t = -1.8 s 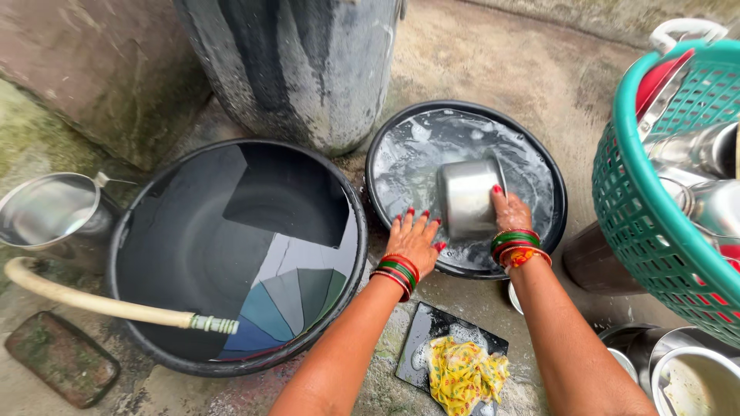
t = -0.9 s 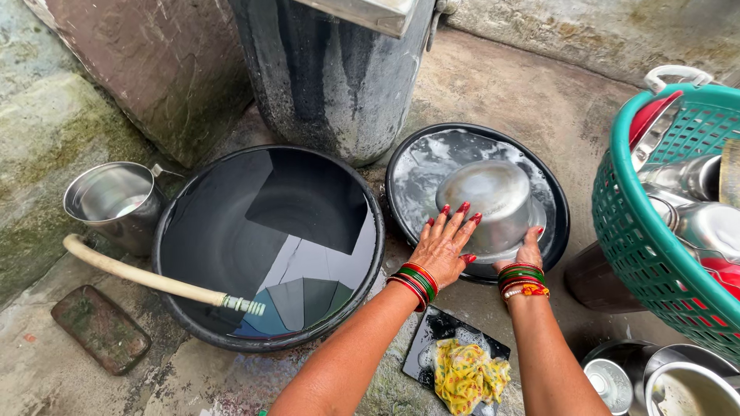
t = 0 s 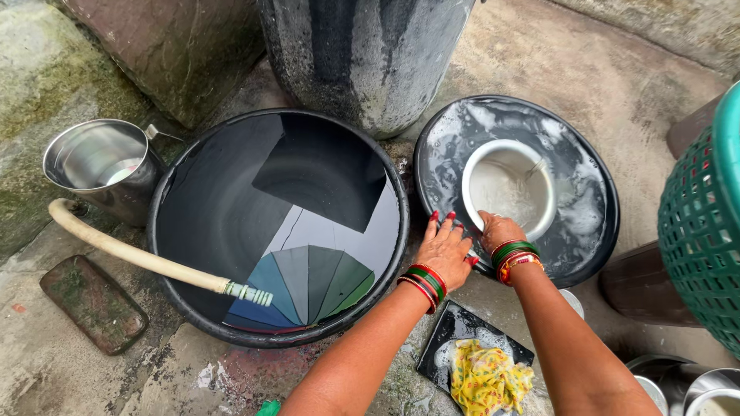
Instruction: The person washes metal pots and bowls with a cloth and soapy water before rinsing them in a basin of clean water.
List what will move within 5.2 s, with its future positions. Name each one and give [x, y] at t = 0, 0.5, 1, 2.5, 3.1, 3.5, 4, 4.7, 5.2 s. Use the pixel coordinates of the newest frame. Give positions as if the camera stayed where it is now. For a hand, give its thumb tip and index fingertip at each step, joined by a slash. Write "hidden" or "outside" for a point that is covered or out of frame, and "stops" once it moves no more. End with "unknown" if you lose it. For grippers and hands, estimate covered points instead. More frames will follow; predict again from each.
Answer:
large aluminium pot: [509, 191] [506, 187] [508, 201] [527, 220] [458, 216] [329, 216] [307, 200] [317, 201] [302, 205]
left hand: [468, 261]/[465, 240] [473, 239]/[470, 222] [473, 232]/[464, 189] [446, 313]/[453, 277] [345, 336]/[360, 307] [274, 279]/[278, 250] [272, 276]/[271, 243] [254, 260]/[249, 212] [268, 263]/[271, 230]
right hand: [477, 229]/[478, 219] [488, 226]/[477, 210] [484, 226]/[485, 230] [587, 257]/[558, 228] [522, 241]/[498, 217] [363, 199]/[356, 200] [299, 248]/[306, 229] [340, 242]/[328, 223] [320, 253]/[298, 235]

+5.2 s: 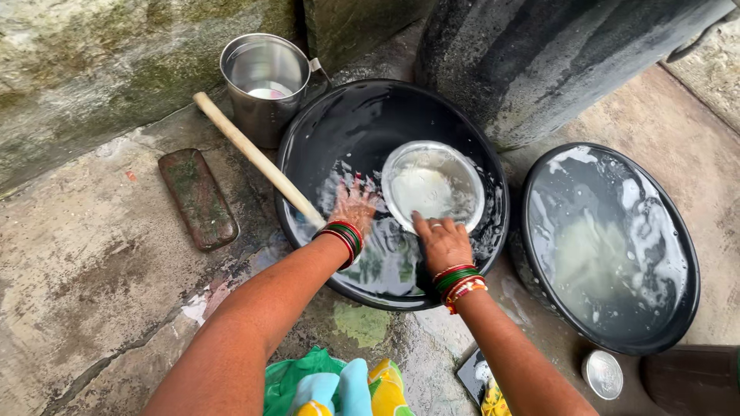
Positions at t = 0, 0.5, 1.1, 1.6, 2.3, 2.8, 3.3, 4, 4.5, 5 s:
large aluminium pot: [432, 187] [428, 191] [427, 188] [424, 191] [427, 171] [423, 173] [422, 183] [428, 175] [428, 177] [432, 180]
left hand: [363, 225]/[375, 196] [363, 222]/[380, 188] [367, 226]/[373, 204] [358, 238]/[371, 205] [367, 207]/[362, 170] [372, 207]/[380, 161] [370, 211]/[383, 162] [365, 226]/[380, 188] [366, 227]/[368, 206] [380, 220]/[381, 185]
right hand: [430, 237]/[415, 213] [428, 242]/[420, 219] [421, 245]/[414, 219] [429, 245]/[422, 233] [449, 190]/[438, 187] [447, 216]/[437, 212] [435, 221]/[425, 220] [431, 188]/[439, 171] [428, 228]/[415, 220] [431, 199]/[432, 191]

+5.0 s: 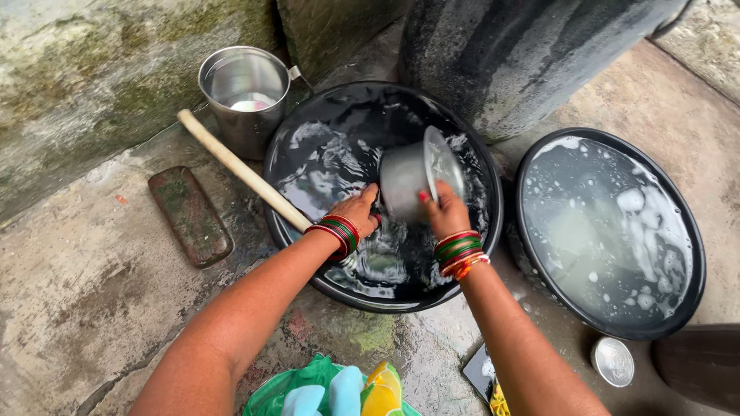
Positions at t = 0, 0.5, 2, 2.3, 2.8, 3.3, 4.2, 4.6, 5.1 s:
large aluminium pot: [420, 178] [456, 181] outside outside outside outside stops
left hand: [373, 221]/[372, 185] [441, 197]/[442, 163] outside outside outside outside outside/[613, 402] outside/[533, 388] outside/[508, 381]
right hand: [422, 196]/[423, 188] [524, 193]/[507, 192] outside outside outside outside outside outside outside

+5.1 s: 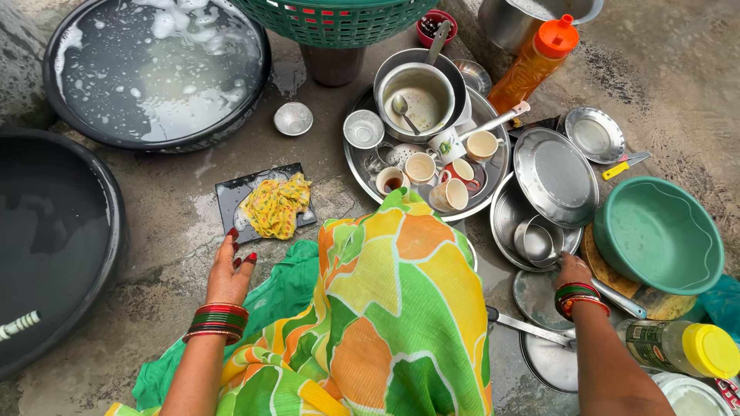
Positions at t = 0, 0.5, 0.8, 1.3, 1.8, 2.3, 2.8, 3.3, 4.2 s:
left hand: [252, 257]/[232, 231] [261, 246]/[241, 220] [261, 218]/[241, 189] [197, 228]/[201, 186] [47, 366]/[39, 325] [89, 282]/[101, 245] [155, 99]/[157, 85] [310, 85]/[318, 87] [239, 101]/[243, 98]
right hand: [556, 270]/[559, 241] [558, 269]/[558, 250] [505, 209]/[499, 199] [367, 172]/[358, 168] [301, 179]/[295, 176] [288, 176]/[282, 173] [294, 111]/[287, 112] [340, 103]/[334, 100] [383, 97]/[374, 91]

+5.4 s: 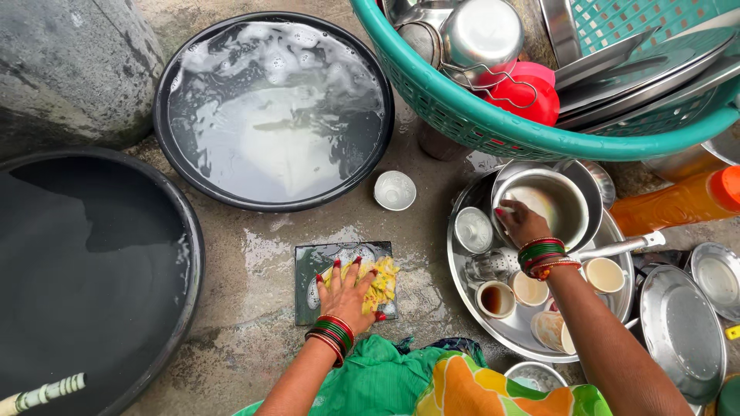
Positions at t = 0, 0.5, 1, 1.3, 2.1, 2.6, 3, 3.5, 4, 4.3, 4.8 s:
small steel pot: [542, 210] [539, 206] [564, 213] [599, 230] [368, 265] [355, 265] [359, 275] [353, 270] [367, 275] [368, 261] [354, 257]
yellow patterned cloth: [370, 284] [352, 285] [353, 286] [351, 287] [287, 278] [383, 300] [348, 291] [320, 308] [361, 299] [357, 297] [354, 303]
left hand: [373, 316]/[369, 274] [331, 305]/[337, 281] [329, 308]/[336, 282] [327, 307]/[335, 281] [274, 284]/[268, 269] [356, 310]/[357, 288] [324, 299]/[320, 280] [303, 287]/[294, 283] [351, 267]/[346, 263] [347, 265]/[339, 265] [343, 270]/[334, 269]
right hand: [499, 214]/[504, 203] [519, 222]/[525, 212] [613, 222]/[604, 216] [632, 257]/[616, 238] [373, 315]/[367, 301] [396, 273]/[369, 271] [381, 323]/[373, 281] [368, 324]/[348, 313] [420, 291]/[394, 273] [435, 303]/[419, 282] [473, 294]/[466, 278]

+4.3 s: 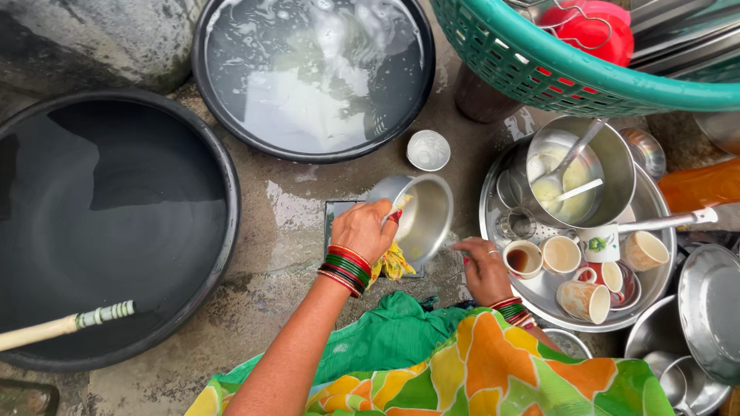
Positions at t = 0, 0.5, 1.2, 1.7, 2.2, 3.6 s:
small steel pot: [413, 217] [398, 212] [405, 217] [427, 223] [436, 237] [387, 220]
yellow patterned cloth: [392, 257] [388, 261] [402, 280] [396, 288] [390, 294] [369, 293]
white teacup with dark tea residue: [521, 259] [540, 270] [556, 277] stops
left hand: [394, 219]/[384, 219] [389, 224]/[379, 223] [408, 239]/[397, 238] [433, 264]/[427, 259] [435, 283]/[431, 276] [364, 250]/[361, 253]
right hand: [471, 266]/[456, 245] [503, 263]/[496, 247] [466, 217]/[462, 222] [416, 227]/[410, 218] [426, 251]/[419, 234] [384, 304]/[377, 278]

